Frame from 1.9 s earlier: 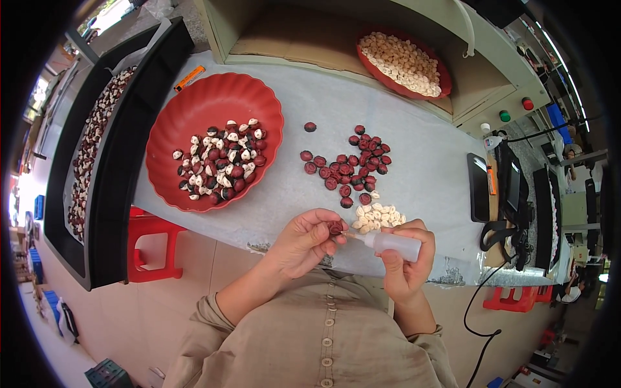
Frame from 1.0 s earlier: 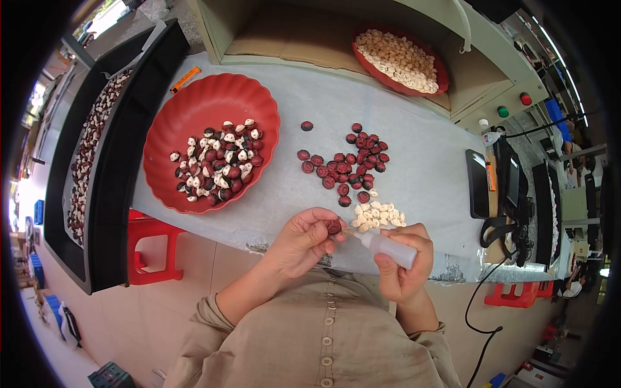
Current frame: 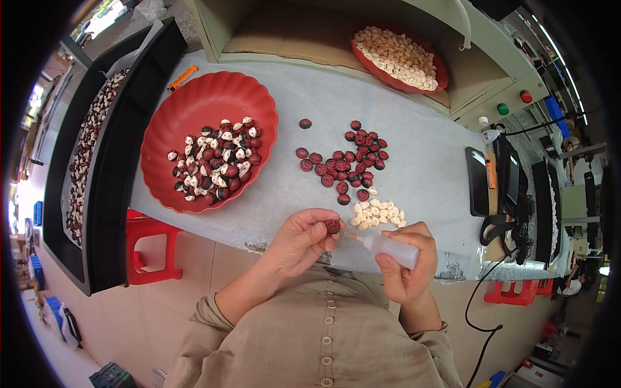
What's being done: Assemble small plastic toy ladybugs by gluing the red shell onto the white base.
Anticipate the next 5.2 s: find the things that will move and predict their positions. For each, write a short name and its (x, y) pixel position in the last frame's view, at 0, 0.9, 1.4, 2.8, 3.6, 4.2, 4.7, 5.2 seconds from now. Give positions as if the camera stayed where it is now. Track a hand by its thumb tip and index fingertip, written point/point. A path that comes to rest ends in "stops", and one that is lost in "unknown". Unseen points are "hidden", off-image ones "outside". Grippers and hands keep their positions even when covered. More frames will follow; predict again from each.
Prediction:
translucent glue bottle: (392, 249) (391, 242) (393, 241) (419, 231) (431, 218) (425, 218) (380, 232) (378, 238)
white ladybug base: hidden hidden hidden (403, 215) (403, 215) (396, 218) (346, 230) (344, 229)
left hand: (320, 226)/(333, 215) (321, 227)/(335, 217) (320, 227)/(334, 217) (320, 231)/(331, 220) (320, 232)/(332, 220) (327, 225)/(339, 217) (332, 225)/(345, 218) (333, 224)/(345, 217)
right hand: (376, 253)/(399, 232) (377, 244)/(392, 226) (380, 243)/(394, 226) (405, 224)/(408, 219) (414, 214)/(417, 211) (399, 224)/(402, 217) (349, 236)/(352, 226) (349, 234)/(352, 225)

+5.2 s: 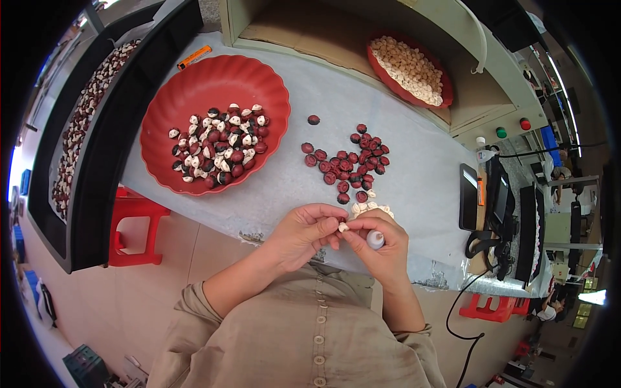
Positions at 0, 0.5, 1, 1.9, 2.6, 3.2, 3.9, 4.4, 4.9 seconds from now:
translucent glue bottle: (376, 239) (376, 240) (366, 240) (426, 238) (424, 240) (422, 240) (419, 234) (405, 225) (393, 243)
red ladybug shell: (310, 160) (310, 160) (310, 160) (310, 160) (310, 160) (310, 160) (311, 165) (338, 213) (329, 215)
left hand: (332, 221)/(344, 216) (335, 221)/(346, 214) (340, 220)/(351, 212) (339, 229)/(346, 222) (331, 224)/(339, 219) (186, 152)/(191, 137) (311, 170)/(307, 156) (335, 220)/(344, 203) (316, 214)/(331, 201)
right hand: (347, 232)/(351, 224) (349, 233)/(352, 219) (349, 232)/(352, 217) (407, 228)/(410, 228) (406, 229)/(409, 230) (402, 230)/(405, 231) (420, 231)/(424, 219) (421, 225)/(414, 207) (384, 248)/(400, 231)

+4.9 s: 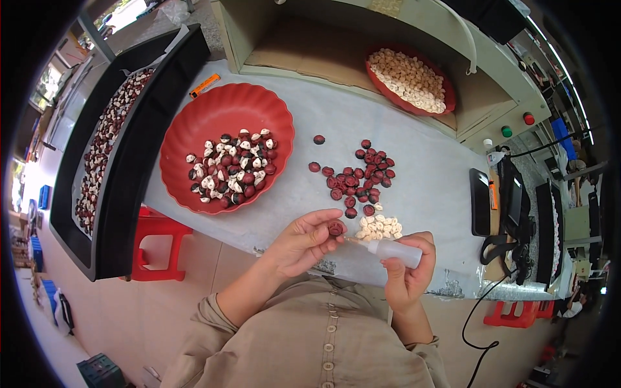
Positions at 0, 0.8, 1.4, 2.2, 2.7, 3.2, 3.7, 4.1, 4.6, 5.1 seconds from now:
translucent glue bottle: (396, 252) (388, 249) (386, 254) (387, 258) (393, 254) (389, 252) (389, 252) (385, 262) (388, 261) (402, 251)
right hand: (387, 258)/(403, 240) (379, 253)/(394, 235) (372, 259)/(395, 242) (373, 261)/(394, 244) (383, 256)/(400, 241) (379, 254)/(395, 239) (378, 254)/(395, 238) (370, 265)/(393, 249) (372, 264)/(396, 246) (389, 255)/(411, 239)

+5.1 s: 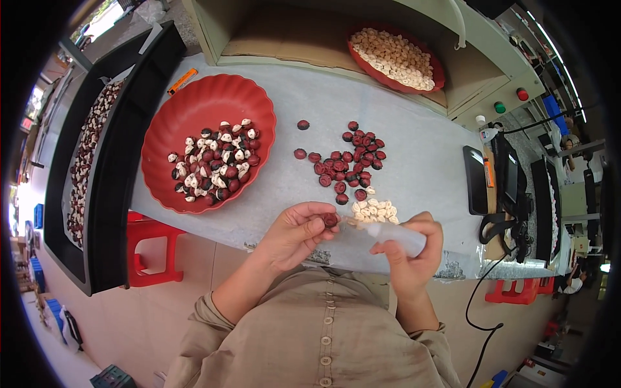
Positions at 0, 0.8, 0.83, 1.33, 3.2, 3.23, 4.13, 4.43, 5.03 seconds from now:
translucent glue bottle: (398, 238) (425, 225) (421, 226) (409, 229) (368, 237) (368, 237) (415, 223) (407, 220) (405, 218)
white ladybug base: (397, 226) (397, 226) (397, 226) (390, 223) (334, 234) (333, 233) hidden hidden hidden
left hand: (319, 222)/(331, 208) (314, 224)/(327, 210) (314, 224)/(327, 210) (316, 225)/(327, 211) (327, 234)/(337, 221) (327, 233)/(337, 220) (309, 217)/(315, 205) (313, 218)/(318, 205) (232, 168)/(234, 154)
right hand: (384, 243)/(406, 225) (409, 222)/(409, 222) (408, 223)/(409, 221) (395, 226)/(401, 220) (343, 239)/(344, 228) (342, 238)/(343, 227) (395, 218)/(397, 215) (389, 218)/(392, 215) (388, 216)/(390, 213)

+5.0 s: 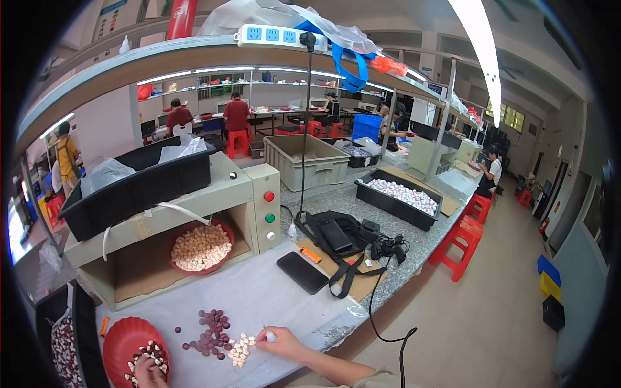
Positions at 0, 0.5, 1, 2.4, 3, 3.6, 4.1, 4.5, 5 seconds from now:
translucent glue bottle: (271, 337) (269, 336) (270, 336) (263, 330) (250, 337) (242, 345) (239, 349) (238, 350) (236, 354)
left hand: (157, 367)/(154, 360) (206, 366)/(204, 356) (206, 356)/(202, 347) (213, 360)/(214, 350) stops
right hand: (258, 344)/(259, 342) (257, 345)/(258, 342) (258, 343)/(258, 340) (261, 326)/(259, 319) (245, 338)/(248, 330) (238, 347)/(242, 336) (234, 354)/(236, 341) (233, 355)/(236, 343) (231, 359)/(232, 346)

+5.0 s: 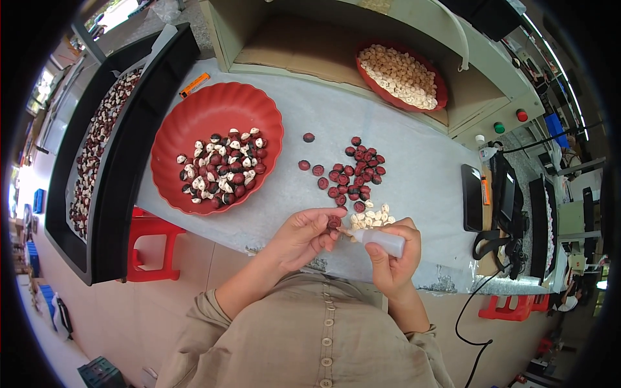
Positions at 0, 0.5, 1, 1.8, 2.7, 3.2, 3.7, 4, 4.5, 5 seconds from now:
translucent glue bottle: (381, 242) (380, 245) (378, 248) (381, 249) (384, 243) (388, 244) (379, 250) (384, 248) (425, 237) (411, 234)
right hand: (368, 242)/(386, 228) (364, 246)/(384, 231) (357, 249)/(384, 234) (362, 249)/(387, 234) (369, 243)/(387, 229) (370, 245)/(390, 230) (359, 250)/(385, 236) (366, 246)/(391, 233) (423, 238)/(429, 230) (397, 230)/(401, 227)

